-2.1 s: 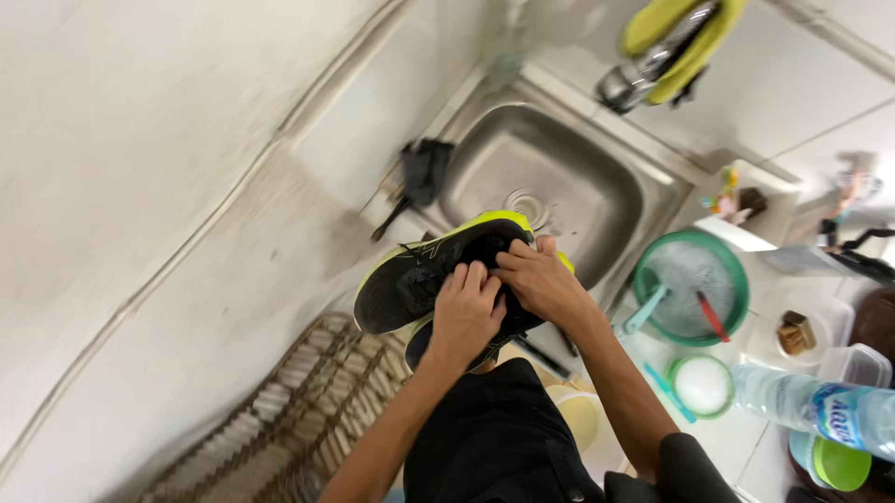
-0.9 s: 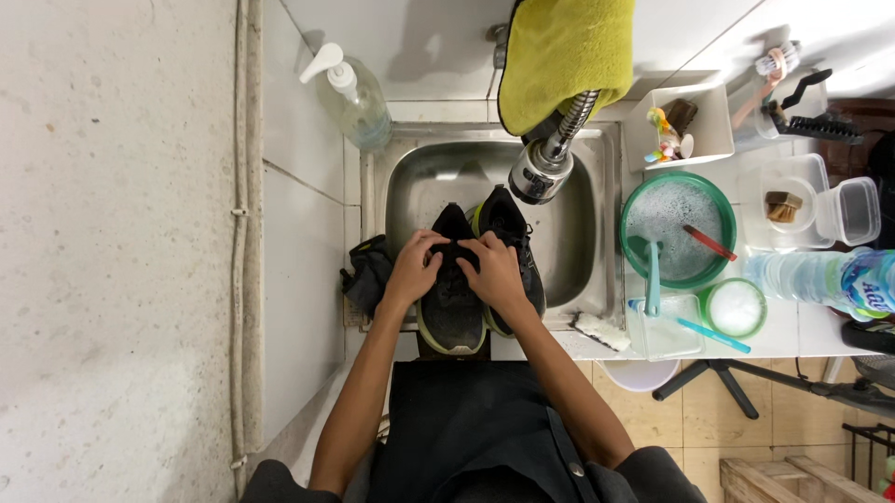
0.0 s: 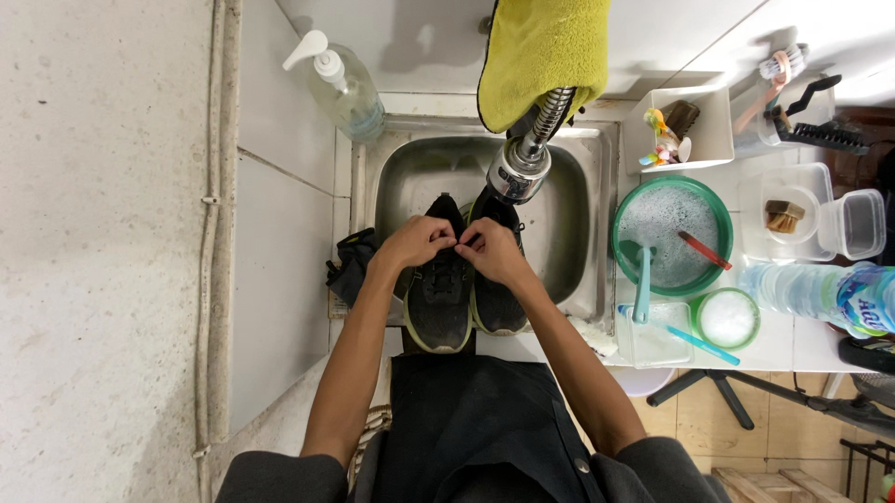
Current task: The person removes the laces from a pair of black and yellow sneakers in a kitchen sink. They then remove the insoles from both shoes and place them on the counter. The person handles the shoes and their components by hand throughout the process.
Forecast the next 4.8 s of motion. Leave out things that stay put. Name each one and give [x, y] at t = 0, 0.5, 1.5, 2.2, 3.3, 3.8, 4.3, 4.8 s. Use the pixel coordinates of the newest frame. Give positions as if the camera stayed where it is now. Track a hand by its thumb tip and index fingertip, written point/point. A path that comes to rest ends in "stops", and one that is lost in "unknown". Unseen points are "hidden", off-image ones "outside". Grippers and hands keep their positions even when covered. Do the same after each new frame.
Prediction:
left hand: [454, 238]/[452, 243] [442, 219]/[435, 221] [440, 229]/[437, 233] [446, 231]/[446, 228] [455, 239]/[458, 235] [446, 256]/[451, 253] [435, 251]/[432, 254] [455, 239]/[454, 235]
right hand: [458, 249]/[462, 241] [468, 222]/[452, 212] [461, 224]/[449, 227] [456, 238]/[453, 226] [465, 253]/[471, 233] [464, 249]/[465, 252] [518, 219]/[503, 240] [463, 234]/[461, 233]

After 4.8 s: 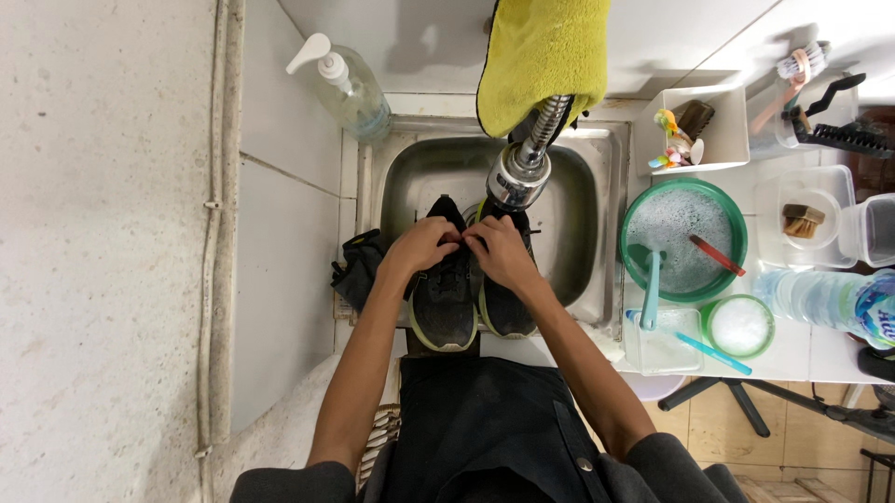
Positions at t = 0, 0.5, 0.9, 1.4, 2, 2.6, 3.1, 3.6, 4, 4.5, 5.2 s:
black and yellow sneaker: [445, 278] [445, 275] [444, 276] [441, 276] [440, 297] [437, 307] [444, 301] [449, 298] [447, 309] stops
black shoelace: [447, 267] [448, 266] [442, 267] [443, 267] [437, 297] [437, 304] [447, 300] [463, 290] [456, 302] [449, 314] [456, 305]
left hand: [458, 242]/[458, 238] [440, 240]/[443, 254] [425, 262]/[419, 246] [425, 235]/[420, 251] [431, 263]/[424, 279] [426, 276]/[420, 289] [435, 277]/[433, 272] [447, 277]/[430, 276] [437, 284]/[429, 281] [424, 294]/[414, 288] [424, 290]/[423, 285]
right hand: [466, 238]/[464, 237] [473, 243]/[471, 243] [469, 249]/[459, 247] [477, 221]/[471, 235] [436, 281]/[440, 282] [441, 278]/[449, 287] [466, 293]/[469, 280] [528, 271]/[527, 282] [507, 276]/[510, 249] [473, 275]/[472, 285] [535, 248]/[529, 261]

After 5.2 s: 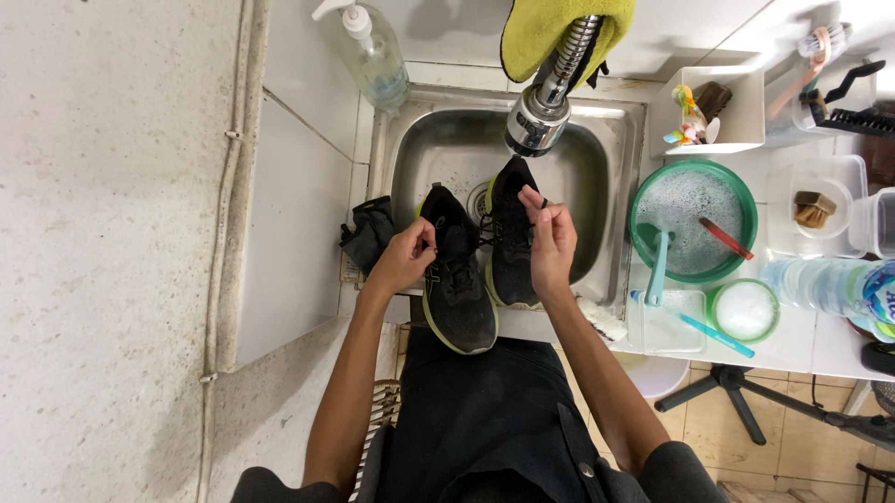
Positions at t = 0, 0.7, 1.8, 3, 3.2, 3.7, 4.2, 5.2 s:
black and yellow sneaker: [454, 272] [457, 280] [438, 277] [447, 257] [447, 253] stops
black shoelace: [463, 263] [458, 276] [424, 243] [449, 260] [448, 255] [438, 257] [456, 248] [452, 248]
left hand: [432, 251]/[431, 245] [463, 246]/[454, 274] [378, 180]/[388, 191] [438, 255]/[436, 278] [447, 264]/[450, 279] [419, 327]/[429, 337] [436, 226]/[427, 230] [438, 240]/[435, 227]
right hand: [546, 209]/[539, 222] [469, 239]/[468, 241] [471, 266]/[483, 267] [460, 253]/[460, 235] [460, 254]/[460, 232] [465, 249]/[467, 223] [492, 214]/[488, 227] [457, 233]/[459, 227]

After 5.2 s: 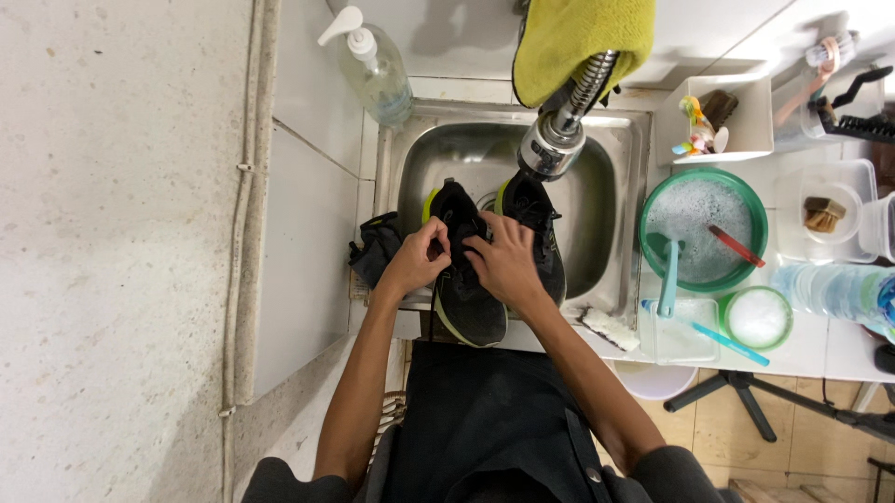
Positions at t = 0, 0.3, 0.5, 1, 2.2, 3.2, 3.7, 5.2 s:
black shoelace: [463, 265] [480, 256] [481, 256] [477, 260] [481, 270] [490, 254] [472, 277] [487, 237]
left hand: [448, 257]/[444, 244] [444, 255]/[443, 247] [449, 255]/[447, 250] [445, 261]/[440, 257] [449, 269]/[450, 265] [449, 292]/[452, 282] [454, 289]/[454, 275] [462, 262]/[435, 260]
right hand: [468, 250]/[469, 243] [539, 224]/[548, 228] [532, 232]/[540, 236] [509, 220]/[509, 230] [497, 247]/[499, 251] [516, 246]/[529, 238] [481, 251]/[491, 261] [505, 225]/[515, 237]

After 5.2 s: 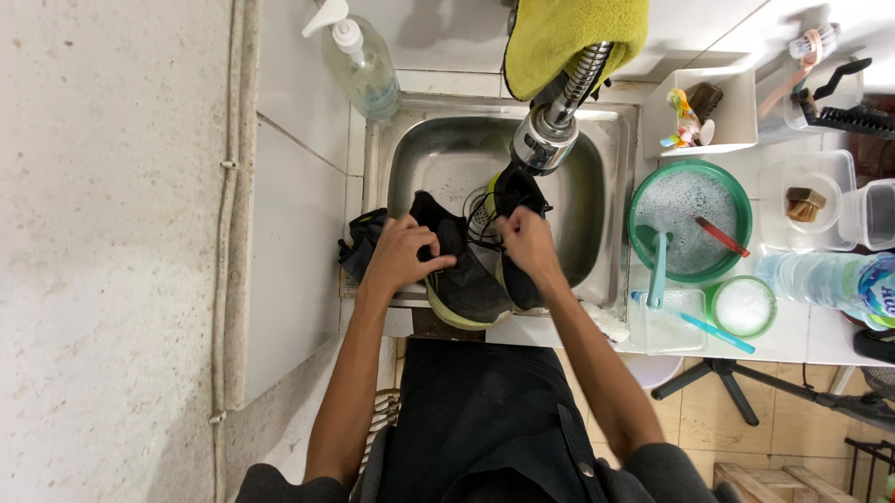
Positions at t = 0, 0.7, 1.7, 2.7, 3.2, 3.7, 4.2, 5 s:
black shoelace: [480, 235] [462, 264] [465, 256] [444, 267] [465, 266] [466, 267] [466, 270] [490, 248]
left hand: [456, 260]/[429, 259] [443, 261]/[444, 282] [478, 260]/[466, 238] [425, 295]/[423, 292] [460, 296]/[449, 264] stops
right hand: [498, 222]/[508, 234] [481, 239]/[476, 225] [481, 241]/[474, 225] [492, 239]/[491, 229] [460, 261]/[460, 265] [461, 263]/[469, 265] [462, 264]/[468, 265] [550, 228]/[555, 231]

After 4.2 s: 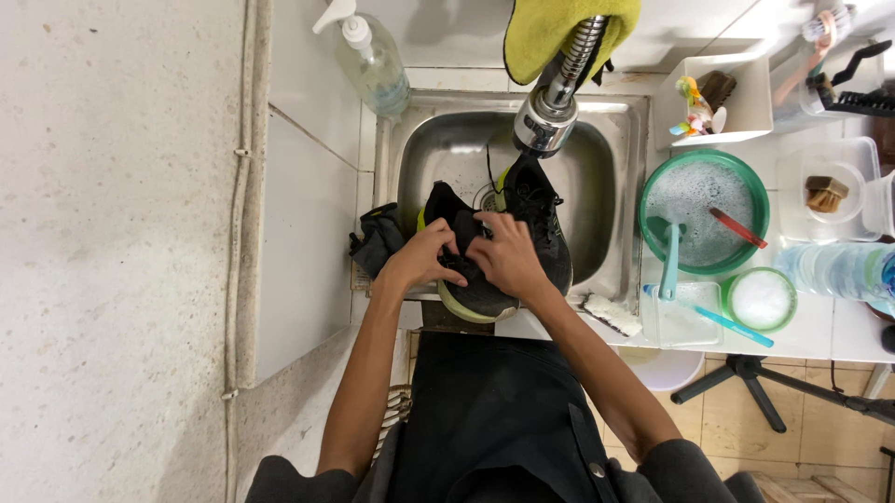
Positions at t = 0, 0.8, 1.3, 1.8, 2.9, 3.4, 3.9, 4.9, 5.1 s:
black shoelace: [471, 257] [496, 236] [472, 255] [493, 233] [479, 252] [471, 262] [479, 249] stops
left hand: [469, 285]/[454, 256] [467, 283]/[454, 257] [470, 281]/[457, 252] [486, 258]/[457, 259] [481, 254]/[465, 272] [477, 287]/[477, 307] [488, 263]/[477, 241] [464, 246]/[452, 219] [478, 257]/[473, 248]
right hand: [467, 250]/[473, 252] [556, 215]/[561, 218] [470, 246]/[480, 249] [514, 232]/[519, 228] [489, 246]/[492, 221] [493, 243]/[491, 222] [489, 243]/[496, 226] [489, 243]/[498, 234] [491, 243]/[498, 234]

